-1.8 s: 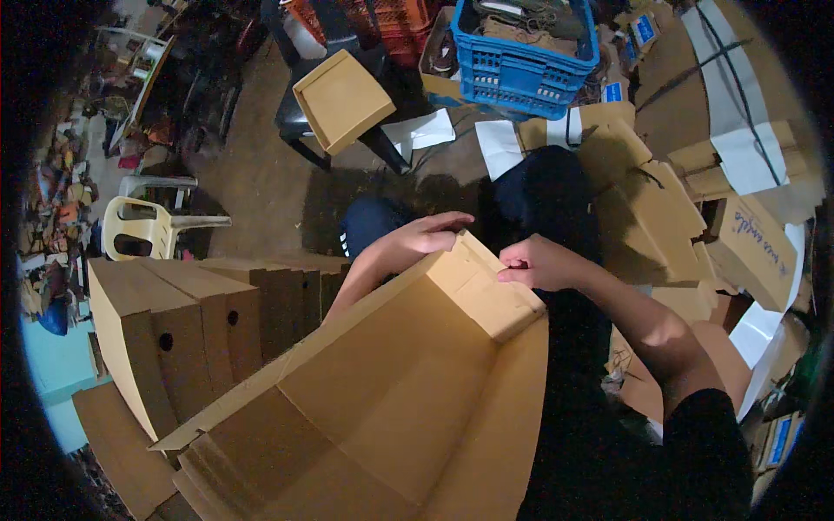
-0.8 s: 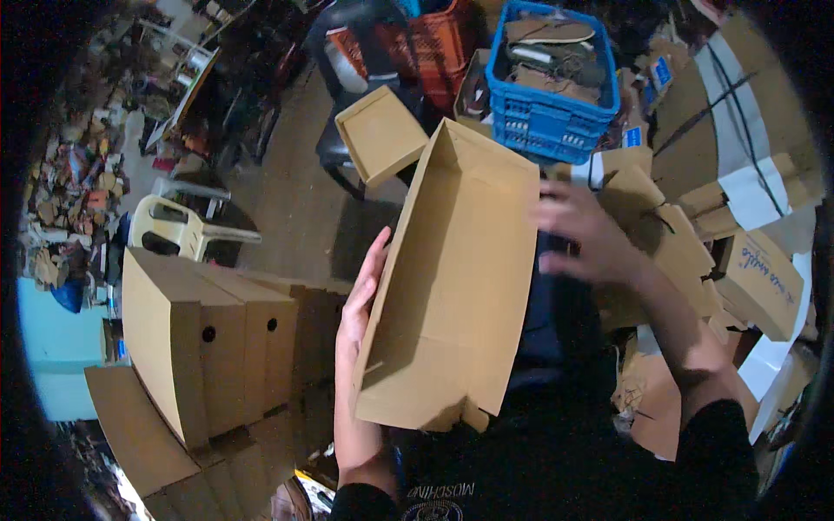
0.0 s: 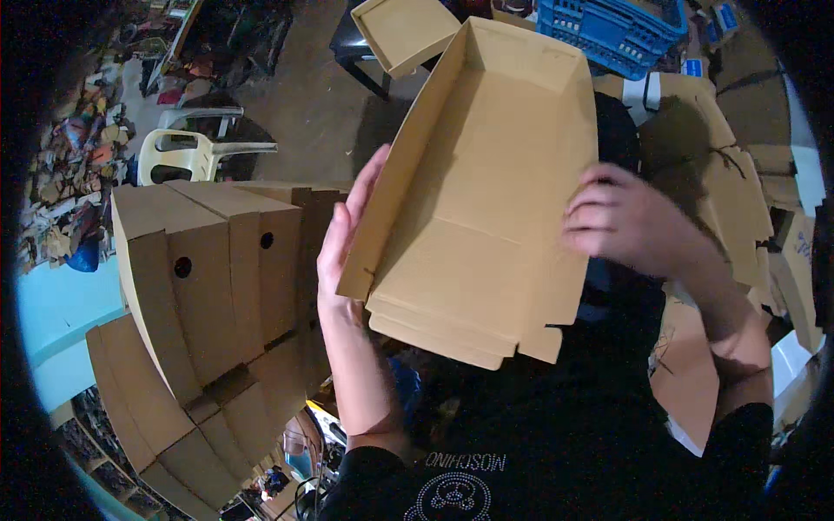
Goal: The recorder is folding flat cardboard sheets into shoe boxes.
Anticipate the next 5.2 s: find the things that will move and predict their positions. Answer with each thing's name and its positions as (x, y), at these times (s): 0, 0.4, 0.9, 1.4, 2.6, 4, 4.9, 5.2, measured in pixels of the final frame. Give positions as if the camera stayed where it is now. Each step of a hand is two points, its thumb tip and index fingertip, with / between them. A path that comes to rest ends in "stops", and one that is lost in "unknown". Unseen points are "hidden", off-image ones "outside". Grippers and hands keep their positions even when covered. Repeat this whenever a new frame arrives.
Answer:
brown cardboard shoe box: (480, 189) (513, 130) (508, 130) (518, 131) (504, 128) (508, 121) stops
left hand: (350, 196)/(389, 156) (374, 239)/(377, 162) (404, 200)/(399, 180) (408, 193)/(406, 178) (425, 201)/(406, 166) (425, 189)/(424, 177) (424, 167)/(418, 154) (429, 167)/(406, 121)
right hand: (588, 249)/(579, 243) (652, 208)/(645, 175) (584, 229)/(581, 171) (615, 198)/(633, 148) (629, 186)/(625, 134) (624, 149)/(607, 138) (581, 109)/(569, 105) (627, 72)/(623, 32)

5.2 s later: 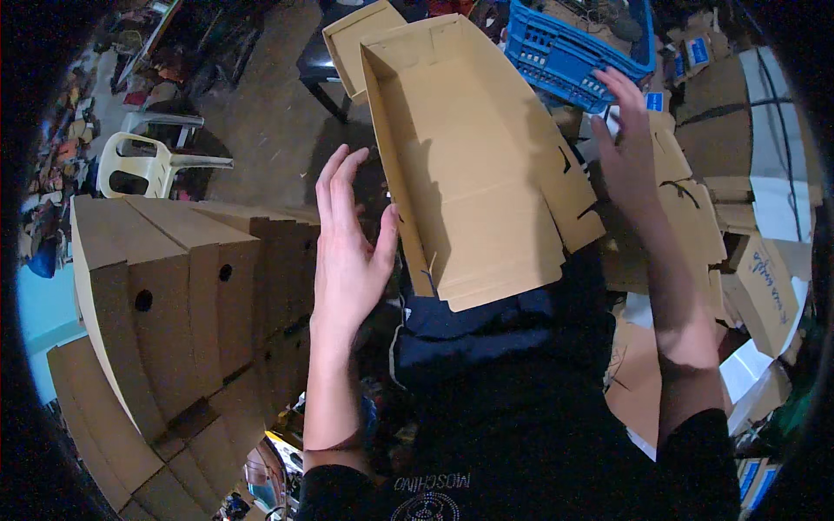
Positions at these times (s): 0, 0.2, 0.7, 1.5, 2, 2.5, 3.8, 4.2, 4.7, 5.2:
brown cardboard shoe box: (469, 159) (464, 157) (464, 157) (457, 157) (449, 153) (448, 158) (450, 153) (448, 150) (461, 165) (442, 165)
left hand: (387, 204)/(368, 156) (396, 212)/(372, 162) (398, 212)/(381, 171) (400, 211)/(390, 169) (377, 226)/(375, 184) (369, 220)/(374, 187) (382, 221)/(387, 181) (381, 224)/(387, 185) (400, 259)/(407, 222) (405, 259)/(406, 222)
right hand: (592, 112)/(595, 74) (569, 170)/(577, 138) (575, 183)/(571, 154) (554, 171)/(494, 124) (606, 205)/(630, 155) (561, 236)/(535, 210) (502, 217)/(494, 195) (641, 86)/(650, 72) (428, 89)/(426, 78) (438, 96)/(436, 83)

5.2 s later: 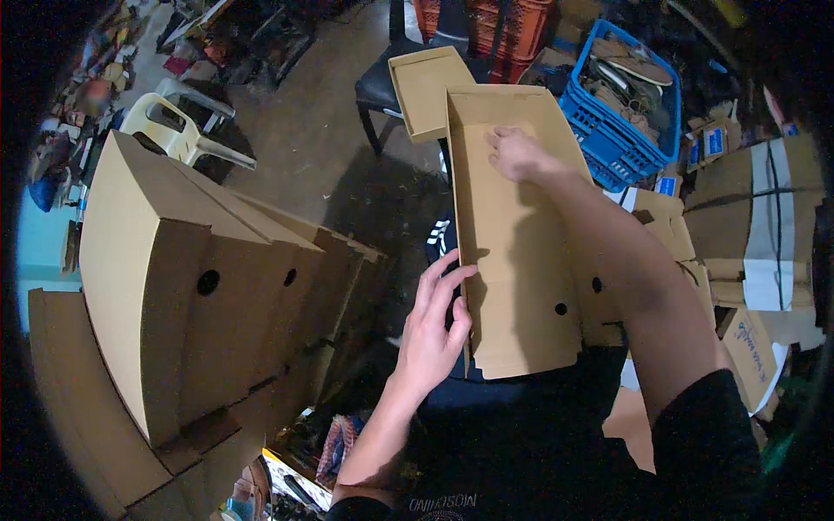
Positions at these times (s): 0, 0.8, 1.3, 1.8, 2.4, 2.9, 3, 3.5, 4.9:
brown cardboard shoe box: (515, 224) (525, 224) (528, 230) (536, 237) (525, 251) (527, 249) (526, 245) (524, 234) (519, 225)
left hand: (460, 301)/(470, 267) (456, 297)/(468, 263) (442, 295)/(465, 264) (451, 327)/(467, 269) (473, 359)/(457, 321) (483, 371)/(484, 329) (480, 365)/(485, 331) (510, 323)/(478, 315) (490, 298)/(460, 280)
right hand: (490, 154)/(489, 142) (492, 147)/(491, 139) (635, 250)/(641, 203) (603, 311)/(604, 270) (603, 324)/(598, 303) (541, 388)/(517, 353) (532, 378)/(510, 343) (539, 385)/(524, 353) (563, 292)/(581, 282)

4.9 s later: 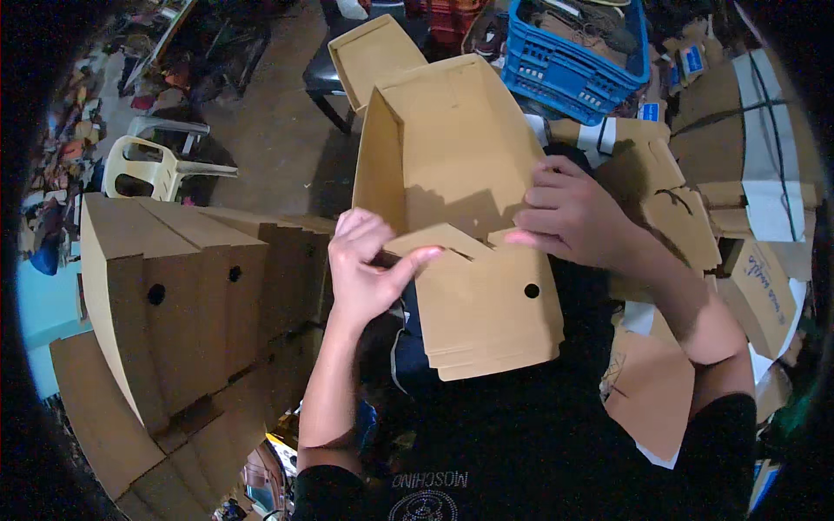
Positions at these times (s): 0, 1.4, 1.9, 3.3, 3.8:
brown cardboard shoe box: (453, 176) (458, 165) (461, 168) (427, 142) (420, 127)
left hand: (437, 257)/(403, 244) (437, 255)/(444, 240) (450, 321)/(438, 249) (398, 246)/(362, 213) (513, 274)/(441, 216)
right hand: (517, 240)/(538, 227) (536, 255)/(536, 236) (536, 319)/(535, 297) (515, 223)/(572, 179) (534, 190)/(512, 183)

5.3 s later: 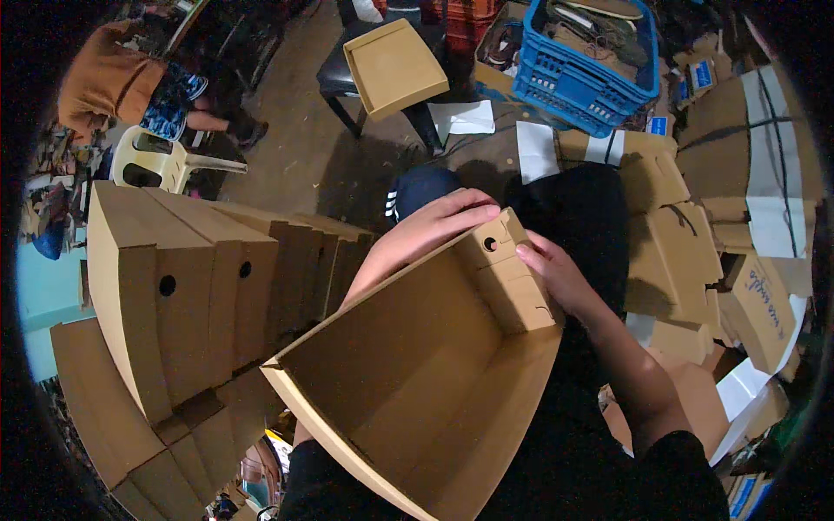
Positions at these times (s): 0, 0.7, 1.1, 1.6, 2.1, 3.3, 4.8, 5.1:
left hand: (496, 208)/(499, 216) (502, 219)/(504, 221) (504, 223)/(506, 225) (487, 252)/(514, 236) (500, 236)/(518, 213) (494, 262)/(513, 243) (503, 234)/(500, 232) (505, 227)/(503, 213)
right hand: (518, 244)/(502, 233) (509, 246)/(503, 236) (503, 248)/(510, 237) (507, 248)/(518, 237) (524, 247)/(514, 238) (516, 253)/(517, 246) (517, 253)/(530, 252) (517, 253)/(528, 251)

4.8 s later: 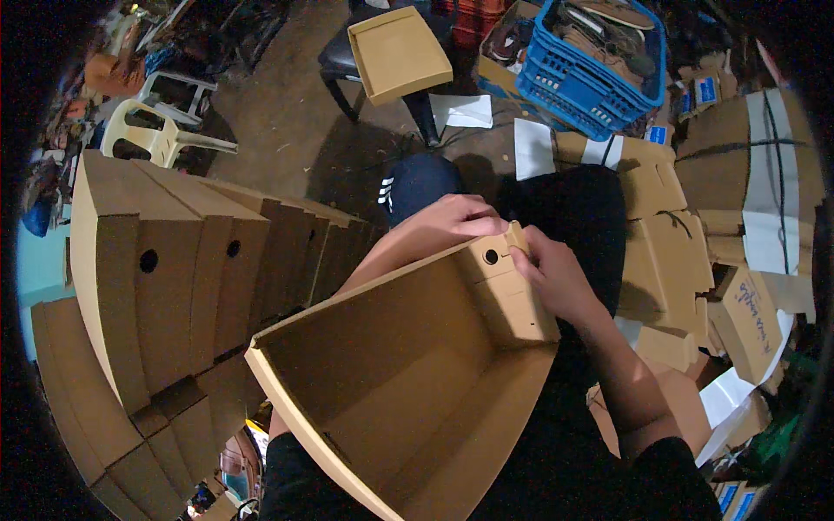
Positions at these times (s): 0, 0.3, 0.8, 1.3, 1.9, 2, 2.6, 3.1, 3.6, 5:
brown cardboard shoe box: (417, 369) (421, 368) (413, 370) (409, 370) (411, 371) (412, 371) (413, 374) (411, 372) (408, 370) (427, 329)
left hand: (501, 228)/(496, 226) (503, 221)/(501, 206) (507, 226)/(520, 236) (505, 226)/(521, 237) (508, 226)/(522, 234) (509, 226)/(523, 234) (509, 226)/(524, 229) (508, 226)/(526, 227) (508, 228)/(524, 232) (441, 159)/(460, 161)
right hand: (512, 248)/(525, 248) (513, 248)/(523, 247) (527, 288)/(529, 271) (543, 331)/(538, 287) (544, 327)/(542, 287) (541, 326)/(542, 291) (513, 250)/(523, 249) (512, 251)/(520, 258) (533, 313)/(545, 310) (563, 265)/(561, 272)

